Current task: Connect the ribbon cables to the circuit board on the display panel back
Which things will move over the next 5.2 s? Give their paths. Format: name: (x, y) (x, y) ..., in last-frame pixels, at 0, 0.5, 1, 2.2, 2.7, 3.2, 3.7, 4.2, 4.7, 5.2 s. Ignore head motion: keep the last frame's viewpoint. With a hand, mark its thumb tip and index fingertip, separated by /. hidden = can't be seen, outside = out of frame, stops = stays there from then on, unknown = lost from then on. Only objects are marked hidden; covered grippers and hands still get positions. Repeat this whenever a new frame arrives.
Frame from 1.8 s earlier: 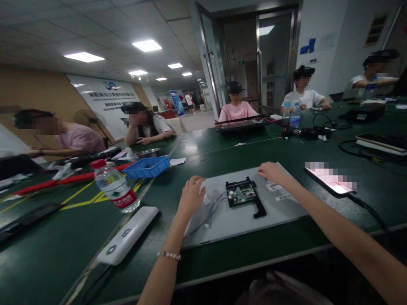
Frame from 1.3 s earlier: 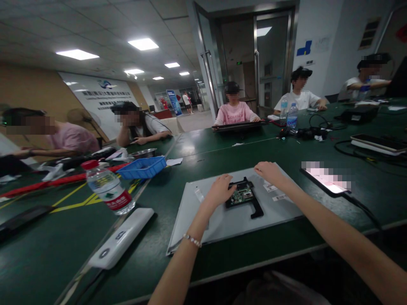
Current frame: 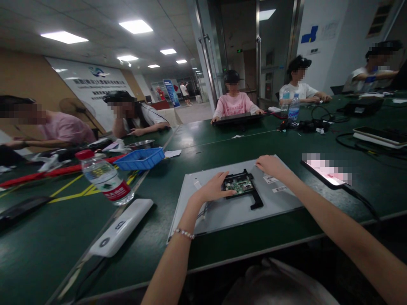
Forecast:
short white tape strip: (270, 179) hidden hidden (268, 174) (266, 175) (257, 183) stops
right hand: (258, 164)/(259, 166) (244, 168)/(242, 168) (232, 173)/(230, 174) (269, 173)/(264, 171) (267, 171)/(264, 171) (258, 182)/(258, 183) (256, 184)/(256, 184) (256, 179)/(256, 180) (255, 182)/(256, 182) (255, 184)/(255, 183)

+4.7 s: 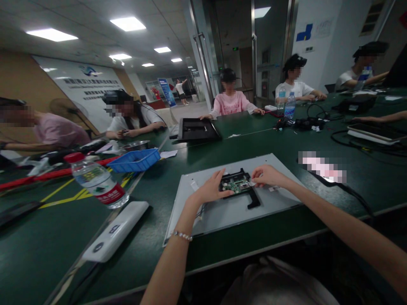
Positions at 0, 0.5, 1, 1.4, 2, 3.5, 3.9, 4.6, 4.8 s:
long white tape strip: (194, 185) (194, 185) (194, 185) (196, 187) (199, 191) (213, 200) (213, 201) (209, 198) (209, 199)
left hand: (233, 193)/(226, 169) (233, 193)/(226, 168) (233, 193)/(226, 169) (222, 178)/(218, 164) (195, 183)/(198, 183) (214, 197)/(211, 196) (213, 199)/(210, 196) (208, 198)/(208, 195) (208, 199)/(208, 196)
right hand: (252, 182)/(252, 181) (252, 184)/(252, 182) (251, 184)/(250, 184) (251, 179)/(249, 181) (251, 179)/(249, 181) (246, 181)/(240, 181) (226, 204)/(218, 204) (216, 201)/(216, 202) (215, 203)/(215, 204)

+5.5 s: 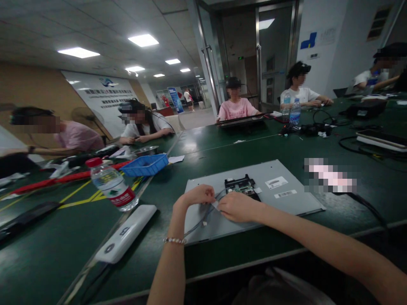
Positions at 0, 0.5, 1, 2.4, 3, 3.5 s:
long white tape strip: (216, 205) (215, 205) (215, 203) (208, 198) stops
left hand: (215, 202)/(213, 201) (211, 199)/(211, 200) (206, 185)/(205, 191) (207, 187)/(210, 181) stops
right hand: (223, 215)/(224, 213) (224, 218)/(225, 216) (230, 199)/(228, 199) (261, 176)/(259, 174) (233, 179)/(231, 181) (241, 176)/(242, 177)

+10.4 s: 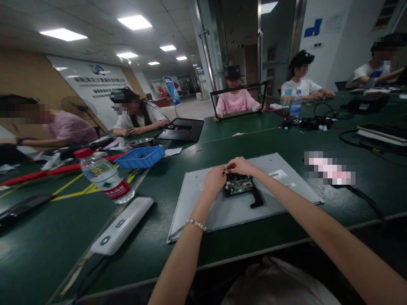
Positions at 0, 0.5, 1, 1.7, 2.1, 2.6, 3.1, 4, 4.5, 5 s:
short white tape strip: (273, 175) (273, 175) (273, 175) (273, 175) (273, 175) (267, 174) (267, 175) (256, 181) stops
left hand: (223, 174)/(227, 172) (222, 173)/(225, 173) (222, 173)/(226, 173) (220, 170)/(222, 170) (227, 170)/(229, 168) (241, 174)/(242, 171) (242, 175)/(243, 173) (247, 178)/(256, 177) (253, 185)/(258, 184) (211, 170)/(214, 165)
right hand: (230, 171)/(227, 170) (232, 173)/(229, 174) (230, 168)/(227, 169) (233, 173)/(228, 171) (266, 166)/(261, 166) (271, 175)/(268, 172) (270, 176)/(263, 172) (259, 179)/(256, 179) (258, 183)/(256, 182) (259, 177)/(256, 177)

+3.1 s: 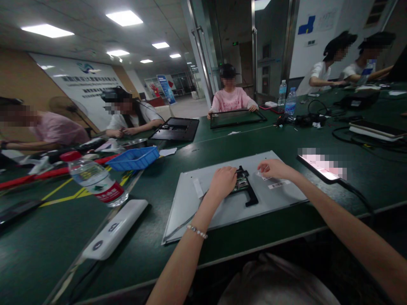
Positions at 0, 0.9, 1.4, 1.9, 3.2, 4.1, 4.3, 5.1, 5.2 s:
long white tape strip: (198, 187) (198, 187) (198, 187) (198, 187) (209, 201) (211, 200) hidden hidden hidden
short white tape strip: (261, 174) (250, 180) stops
left hand: (236, 174)/(237, 173) (241, 178)/(251, 176) (247, 184)/(253, 183) (205, 170)/(209, 165) (201, 192)/(201, 187) (212, 203)/(207, 200) (219, 187)/(214, 187) (226, 173)/(226, 176) (224, 169)/(225, 171)
right hand: (264, 175)/(258, 171) (253, 178)/(250, 178) (253, 183)/(250, 181) (253, 176)/(250, 176) stops

